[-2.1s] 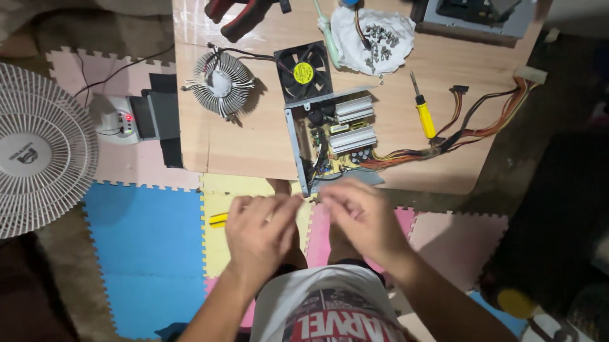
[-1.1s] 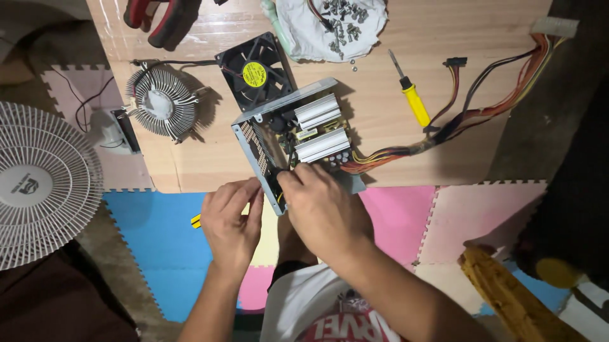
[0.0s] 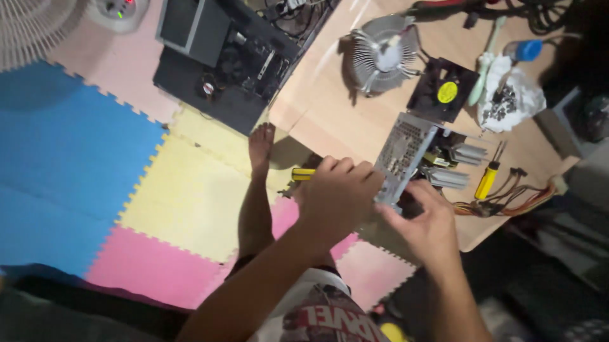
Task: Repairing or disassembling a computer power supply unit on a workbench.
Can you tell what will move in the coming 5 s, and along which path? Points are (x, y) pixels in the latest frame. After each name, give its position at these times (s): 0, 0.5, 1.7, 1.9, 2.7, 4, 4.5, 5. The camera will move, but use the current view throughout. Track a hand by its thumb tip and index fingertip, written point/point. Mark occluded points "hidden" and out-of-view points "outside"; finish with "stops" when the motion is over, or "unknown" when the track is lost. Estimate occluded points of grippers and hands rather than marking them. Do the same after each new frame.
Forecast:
yellow screwdriver with black stripes: (304, 175) (308, 171) (340, 162) (344, 158) (322, 153) (321, 137) (332, 152) (342, 160)
left hand: (375, 199)/(373, 183) (376, 193)/(373, 180) (377, 177)/(392, 168) (378, 177)/(393, 167) (367, 181)/(379, 172) (384, 175)/(384, 171) (390, 173)/(388, 167) (378, 166)/(379, 160)
right hand: (379, 208)/(393, 188) (378, 210)/(394, 191) (388, 210)/(405, 175) (388, 211)/(405, 177) (379, 212)/(393, 187) (382, 213)/(394, 184) (390, 209)/(402, 179) (404, 212)/(418, 178)

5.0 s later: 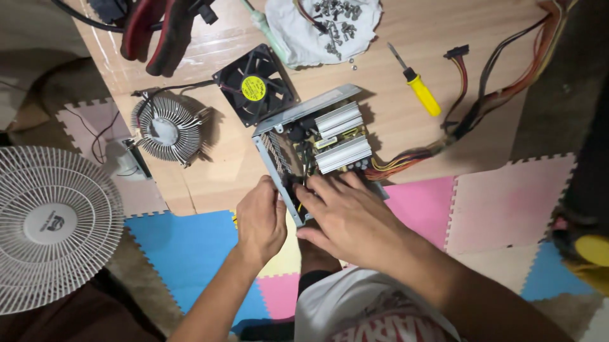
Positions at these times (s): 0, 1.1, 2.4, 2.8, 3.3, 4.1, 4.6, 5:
open power supply unit with wires: (317, 152) (312, 150) (313, 156) (316, 160) (297, 168) (283, 179) stops
yellow screwdriver with black stripes: (235, 219) hidden hidden hidden hidden (268, 258) hidden hidden
left hand: (282, 192)/(280, 185) (277, 188)/(277, 189) (276, 188)/(283, 195) (278, 191)/(281, 192) (279, 195)/(280, 193) (270, 210)/(268, 204) (270, 216)/(265, 209) (271, 207)/(271, 201)
right hand: (301, 234)/(300, 190) (310, 229)/(298, 191) (308, 226)/(295, 192) (304, 228)/(293, 195) (304, 232)/(290, 209) (312, 229)/(299, 205) (315, 229)/(305, 205) (310, 229)/(299, 206)

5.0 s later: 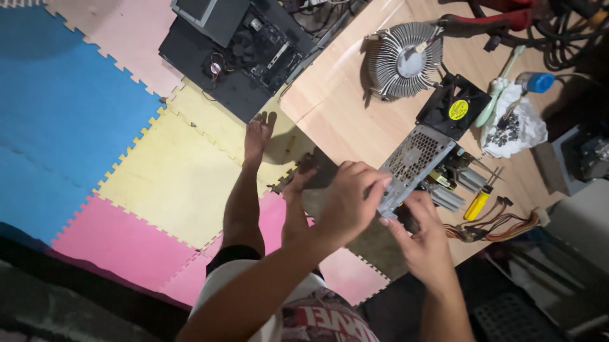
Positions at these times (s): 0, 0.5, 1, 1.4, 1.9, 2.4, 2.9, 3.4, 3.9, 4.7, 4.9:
open power supply unit with wires: (429, 175) (437, 177) (442, 182) (441, 179) (438, 179) (442, 181) (446, 181) (445, 180) stops
left hand: (385, 182)/(388, 177) (386, 177)/(383, 173) (376, 163)/(376, 165) (374, 167)/(376, 165) (374, 160)/(372, 163) (381, 164)/(376, 169) (388, 170)/(385, 172) (390, 167)/(384, 172) (380, 163)/(378, 163) (387, 170)/(383, 170) (389, 172)/(382, 171)
right hand: (383, 221)/(392, 198) (389, 216)/(399, 196) (400, 217)/(411, 188) (402, 217)/(414, 187) (401, 216)/(414, 186) (401, 217)/(414, 189) (402, 218)/(414, 189) (399, 216)/(410, 189) (400, 217)/(412, 188) (390, 217)/(401, 191) (390, 218)/(399, 190)

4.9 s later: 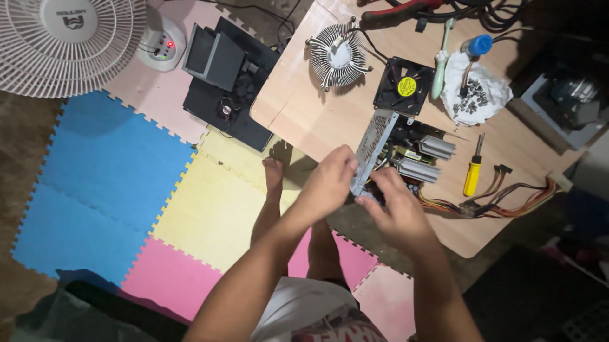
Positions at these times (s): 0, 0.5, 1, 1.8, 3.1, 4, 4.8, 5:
open power supply unit with wires: (398, 157) (399, 163) (372, 161) hidden (413, 160) (393, 156) stops
left hand: (354, 160)/(349, 162) (355, 166)/(352, 166) (292, 175)/(294, 174) (269, 193)/(272, 192) (316, 171)/(313, 159) (314, 163)/(315, 151) (311, 159)/(313, 154) (318, 145)/(307, 157)
right hand: (360, 202)/(366, 175) (362, 205)/(370, 177) (317, 222)/(316, 214) (325, 193)/(328, 191) (354, 189)/(385, 164) (348, 185)/(364, 175) stops

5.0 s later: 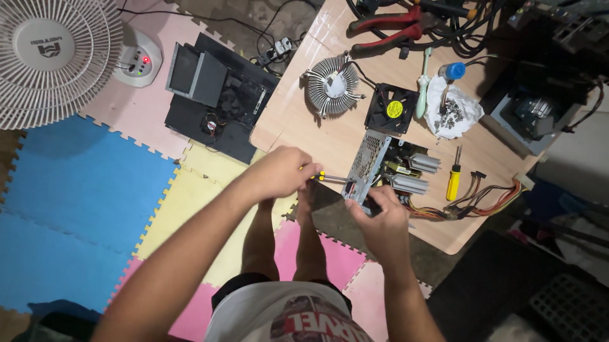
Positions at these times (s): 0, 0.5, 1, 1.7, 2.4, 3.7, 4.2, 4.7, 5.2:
open power supply unit with wires: (385, 173) (384, 172) (385, 171) (386, 171) (386, 171) (380, 169) (379, 169) (380, 169) (400, 172)
yellow screwdriver with black stripes: (318, 176) (317, 176) (321, 170) (324, 174) (317, 171) (288, 168) (301, 164) (288, 161) (313, 150)
left hand: (321, 164)/(308, 175) (320, 183)/(312, 171) (323, 175)/(314, 163) (315, 178)/(329, 163) (322, 183)/(326, 175) (330, 188)/(336, 181) (337, 192)/(337, 182) (328, 170)/(331, 161) (352, 189)/(361, 174)
right hand: (350, 202)/(360, 191) (349, 201)/(359, 192) (349, 199)/(359, 191) (349, 199)/(358, 188) (349, 198)/(359, 188) (347, 203)/(357, 194) (344, 204)/(354, 195) (348, 203)/(361, 191) (387, 195)/(388, 186)

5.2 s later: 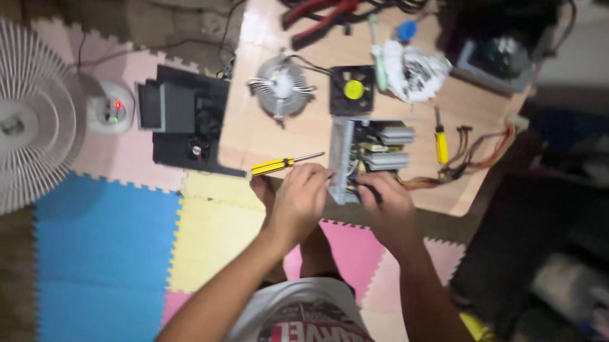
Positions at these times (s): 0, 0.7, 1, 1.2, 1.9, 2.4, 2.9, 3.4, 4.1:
open power supply unit with wires: (369, 160) (367, 155) (363, 153) (363, 156) (366, 151) (365, 149) (364, 152) (382, 156) (403, 161)
left hand: (326, 190)/(331, 172) (346, 188)/(337, 170) (344, 188)/(336, 169) (344, 188)/(336, 169) (339, 187)/(322, 165) (345, 202)/(308, 176) (340, 204)/(308, 180) (355, 200)/(342, 191) (425, 92)/(441, 63)
right hand: (363, 186)/(362, 177) (372, 183)/(364, 170) (356, 179)/(354, 169) (354, 173)/(351, 165) (338, 178)/(337, 169) (349, 176)/(341, 175) (360, 180)/(349, 178) (371, 173)/(366, 165) (453, 80)/(452, 71)

